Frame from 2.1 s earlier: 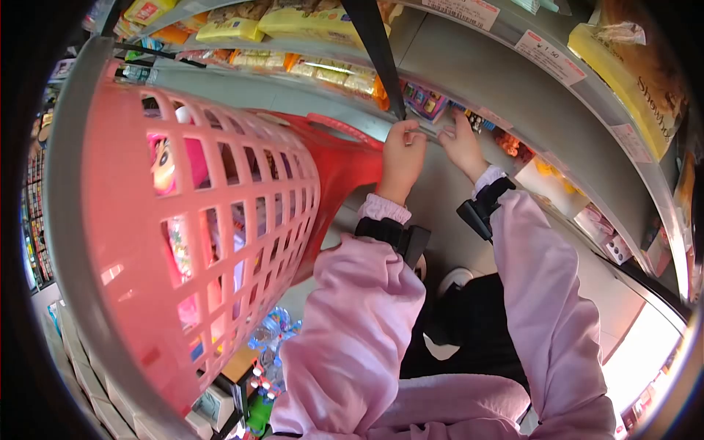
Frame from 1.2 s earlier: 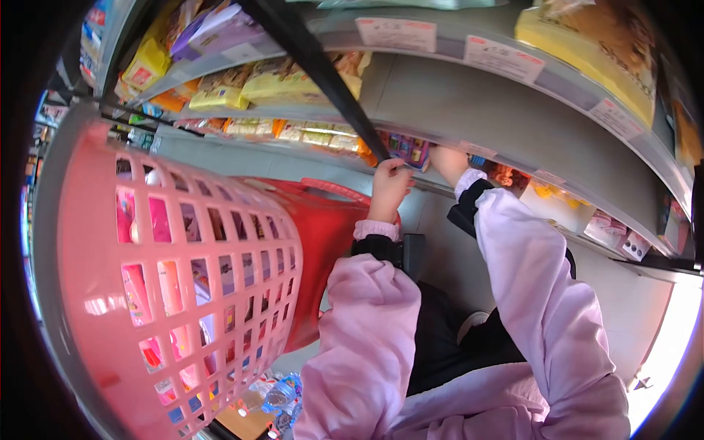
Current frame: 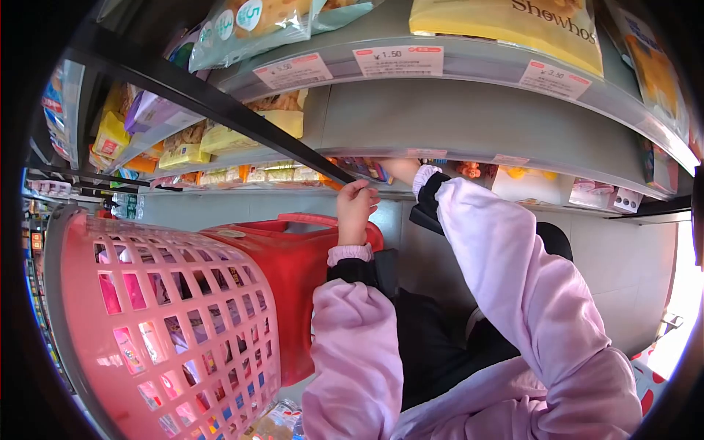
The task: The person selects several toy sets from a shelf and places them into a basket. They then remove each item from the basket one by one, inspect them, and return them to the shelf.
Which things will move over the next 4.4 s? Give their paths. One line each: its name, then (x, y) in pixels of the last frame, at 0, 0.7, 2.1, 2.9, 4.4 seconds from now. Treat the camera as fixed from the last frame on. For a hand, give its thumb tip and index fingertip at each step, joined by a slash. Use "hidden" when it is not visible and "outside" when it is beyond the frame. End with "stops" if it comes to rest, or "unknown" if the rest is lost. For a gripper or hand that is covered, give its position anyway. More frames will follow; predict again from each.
blue and pink toy vending machine box with mini cans: (368, 169) (366, 169) (399, 184) (449, 268) (98, 362)
left hand: (366, 189)/(367, 181) (367, 194)/(365, 190) (354, 182)/(366, 182) (417, 287)/(419, 282) unknown
right hand: (366, 152)/(371, 150) (383, 150)/(385, 146) (419, 146)/(415, 145) (476, 239)/(474, 216) unknown

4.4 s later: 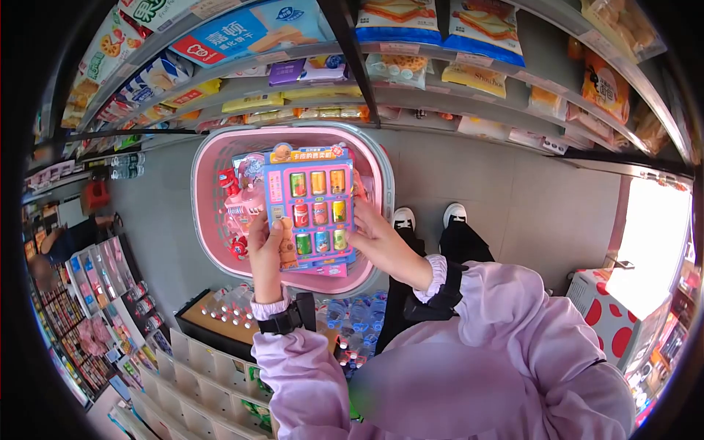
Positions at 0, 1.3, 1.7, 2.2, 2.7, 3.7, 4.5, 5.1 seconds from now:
pink toy train with red figure: (242, 199) (242, 199) (242, 199) (242, 199) (242, 199) (250, 193) (221, 239) (406, 309)
left hand: (277, 221)/(278, 211) (411, 324)/(401, 296) (455, 339)/(446, 313) (442, 350)/(433, 329) (355, 355)/(346, 334) (239, 230)/(229, 214) (223, 269)/(217, 249) (393, 352)/(397, 326)
right hand: (345, 235)/(345, 197) (484, 345)/(468, 331) (538, 367)/(525, 354) (532, 360)/(520, 353) (459, 376)/(445, 366) (249, 219)/(263, 192) (220, 246)/(222, 226) (485, 338)/(485, 316)

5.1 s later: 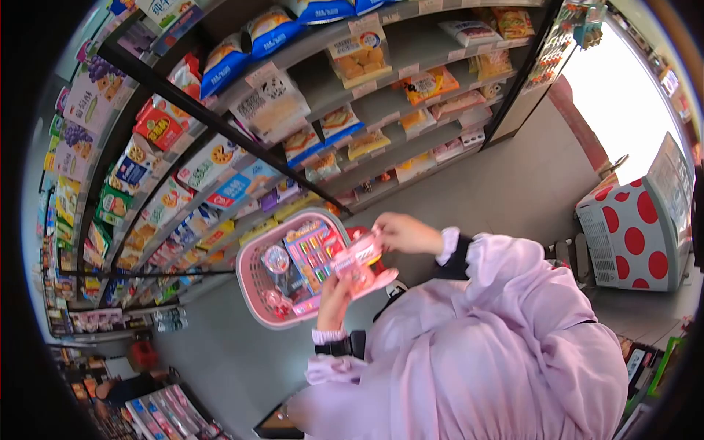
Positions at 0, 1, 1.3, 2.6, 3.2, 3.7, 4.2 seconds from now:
pink toy train with red figure: (359, 264) (481, 216) (463, 208) (412, 174) (410, 171) stops
left hand: (349, 276)/(350, 267) (490, 201)/(482, 194) (463, 191)/(459, 185) (422, 169)/(421, 159) (420, 169)/(418, 165) (425, 173)/(417, 166) (435, 183)/(432, 178)
right hand: (377, 239)/(376, 232) (517, 185)/(513, 183) (491, 176)/(490, 175) (446, 166)/(444, 157) (439, 163)/(440, 156) (439, 166)/(441, 156) (444, 180)/(442, 178)

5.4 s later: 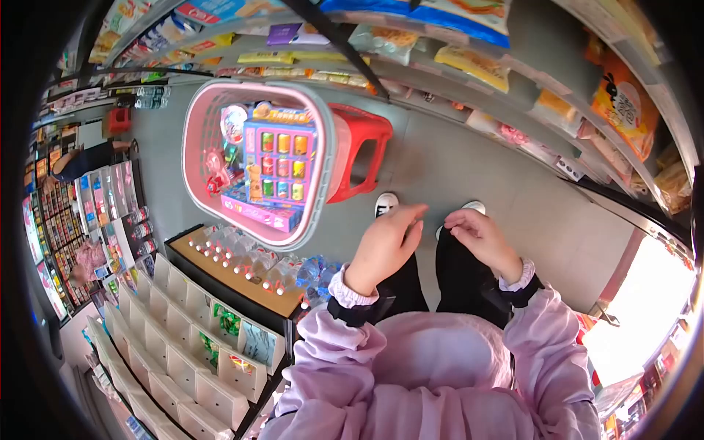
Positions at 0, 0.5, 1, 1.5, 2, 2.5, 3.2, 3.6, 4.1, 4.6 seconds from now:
pink toy train with red figure: (216, 172) (216, 172) (213, 166) (211, 169) (186, 174) (214, 200) (469, 203) (497, 186) (500, 159) (490, 134)
left hand: (419, 225)/(424, 206) (211, 182)/(211, 171) (218, 191)/(208, 183) (201, 187)/(195, 182) (163, 205)/(161, 191) (167, 231)/(175, 213) (451, 201)/(478, 178) (493, 194)/(502, 174) (498, 163)/(500, 154) (487, 140)/(489, 131)
right hand: (455, 231)/(450, 222) (247, 219)/(242, 206) (210, 185)/(208, 177) (217, 181)/(220, 171) (190, 186)/(197, 158) (221, 227)/(212, 174) (474, 233)/(500, 201) (512, 207)/(528, 186) (514, 180)/(526, 168) (498, 152)/(503, 146)

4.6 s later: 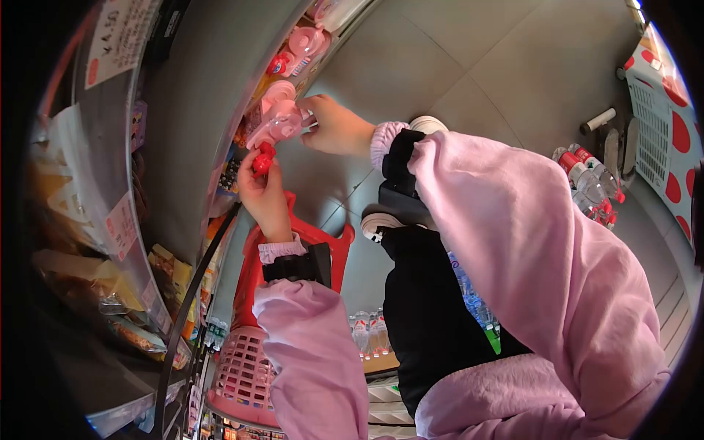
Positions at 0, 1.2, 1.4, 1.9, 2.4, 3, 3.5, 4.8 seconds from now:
blue and pink toy vending machine box with mini cans: hidden hidden hidden hidden hidden hidden (262, 415) outside
pink toy train with red figure: (277, 121) (265, 118) (269, 111) (269, 104) (266, 108) stops
left hand: (273, 160)/(258, 150) (253, 142)/(247, 134) (256, 130)/(251, 123) (249, 119)/(241, 112) (291, 184)/(272, 162) outside (263, 429)/(253, 424) outside
right hand: (302, 139)/(300, 108) (282, 138)/(278, 93) (282, 135)/(281, 89) (294, 149)/(288, 103) (319, 210)/(315, 168) outside/(306, 435) outside outside

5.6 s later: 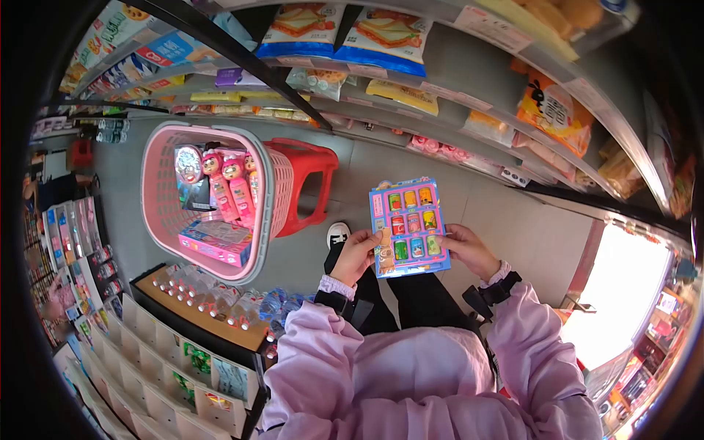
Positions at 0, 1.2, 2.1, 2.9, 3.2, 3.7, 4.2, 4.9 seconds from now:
blue and pink toy vending machine box with mini cans: (409, 227) (360, 187) (348, 149) (348, 129) (348, 125) (341, 121) stops
left hand: (378, 232)/(385, 236) (342, 195)/(347, 194) (333, 153)/(336, 150) (336, 142)/(337, 142) (343, 135)/(341, 131) (343, 130)/(339, 123) stops
right hand: (438, 239)/(433, 232) (378, 174)/(378, 175) (359, 145)/(360, 141) (364, 126)/(364, 120) (361, 122)/(363, 117) (351, 115)/(353, 113) stops

